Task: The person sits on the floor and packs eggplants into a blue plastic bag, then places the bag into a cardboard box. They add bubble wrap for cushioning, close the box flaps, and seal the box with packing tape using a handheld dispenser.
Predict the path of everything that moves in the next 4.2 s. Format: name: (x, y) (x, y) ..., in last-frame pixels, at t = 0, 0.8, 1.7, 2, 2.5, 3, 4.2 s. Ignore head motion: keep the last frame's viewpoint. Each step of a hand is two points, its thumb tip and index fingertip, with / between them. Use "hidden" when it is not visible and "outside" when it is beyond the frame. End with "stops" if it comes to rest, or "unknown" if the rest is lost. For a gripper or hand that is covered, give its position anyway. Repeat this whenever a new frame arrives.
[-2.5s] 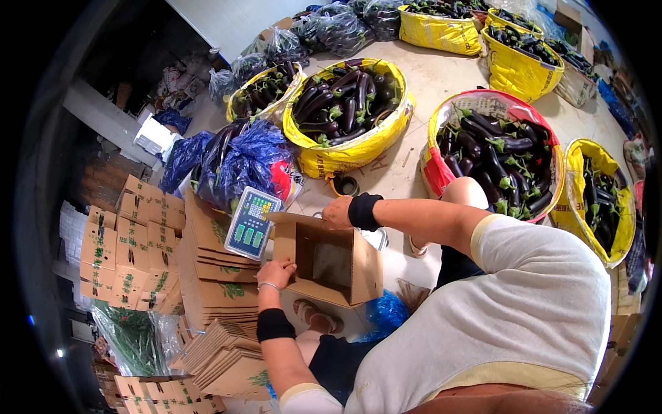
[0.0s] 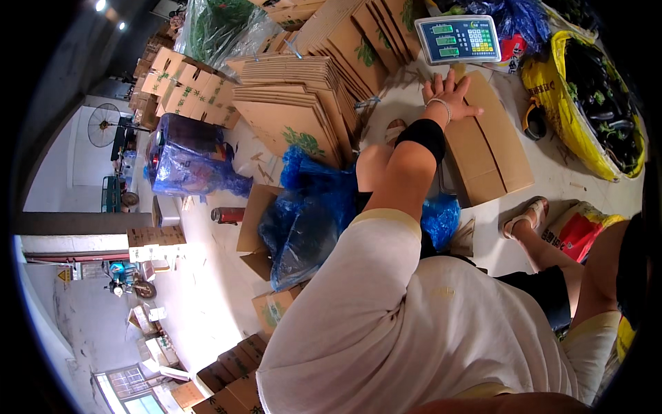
brown cardboard box: (486, 140) (482, 149) (485, 141) (478, 136) (472, 144) (482, 146) (476, 159)
yellow tape dispenser: (535, 121) (535, 121) (535, 121) (535, 121) (535, 121) (532, 119) (514, 118)
left hand: (481, 115)/(465, 78) (480, 126)/(467, 90) (466, 111)/(448, 79) (468, 99)/(451, 69) (452, 92)/(440, 75) (457, 100)/(446, 85) (457, 104)/(442, 91)

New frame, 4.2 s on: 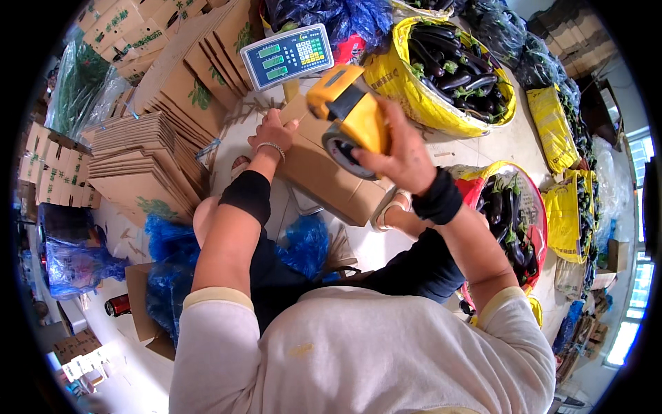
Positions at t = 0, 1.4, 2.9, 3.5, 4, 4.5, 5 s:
brown cardboard box: (326, 171) (307, 143) stops
yellow tape dispenser: (350, 119) (333, 144) (393, 170) (387, 167) (386, 169) (380, 178) (379, 166)
left hand: (294, 123)/(278, 113) (296, 125)/(307, 121) (347, 183)/(348, 151) (342, 161)/(334, 125) (340, 156)/(344, 146) (339, 152)/(339, 149) (334, 143)/(332, 145)
right hand: (360, 155)/(374, 106) (349, 181)/(352, 128) (405, 172)/(389, 168) (389, 183)/(382, 158) (403, 165)/(375, 158) (398, 172)/(375, 162) (392, 174)/(374, 163)

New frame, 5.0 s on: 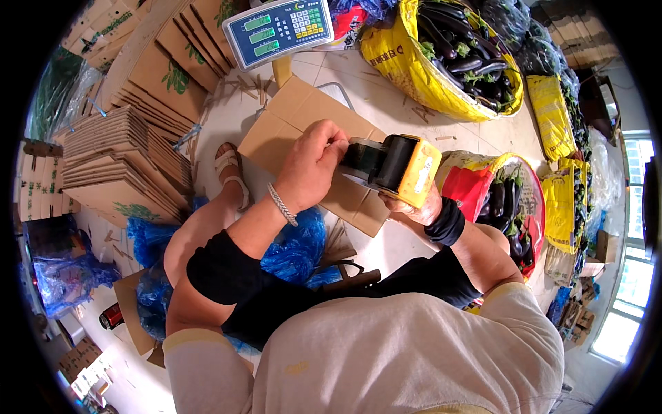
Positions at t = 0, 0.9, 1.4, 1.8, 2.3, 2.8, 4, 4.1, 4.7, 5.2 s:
yellow tape dispenser: (393, 168) (382, 160) (373, 155) (364, 163) (359, 156) (391, 161) (391, 189) (392, 190) (391, 195) (388, 198)
left hand: (341, 140)/(339, 143) (336, 136)/(336, 134) (347, 136)/(332, 114) (337, 144)/(337, 139) (224, 93)/(228, 97) (326, 144)/(332, 130) (354, 169)/(343, 136) (353, 170)/(343, 136) (352, 175)/(340, 138) (349, 179)/(343, 145)
right hand: (409, 178)/(384, 161) (387, 188)/(385, 147) (374, 191)/(386, 141) (373, 194)/(382, 146) (372, 201)/(378, 142) (397, 182)/(387, 149) (383, 201)/(388, 175) (383, 203)/(387, 177) (381, 200)/(384, 175) (382, 206)/(384, 175)

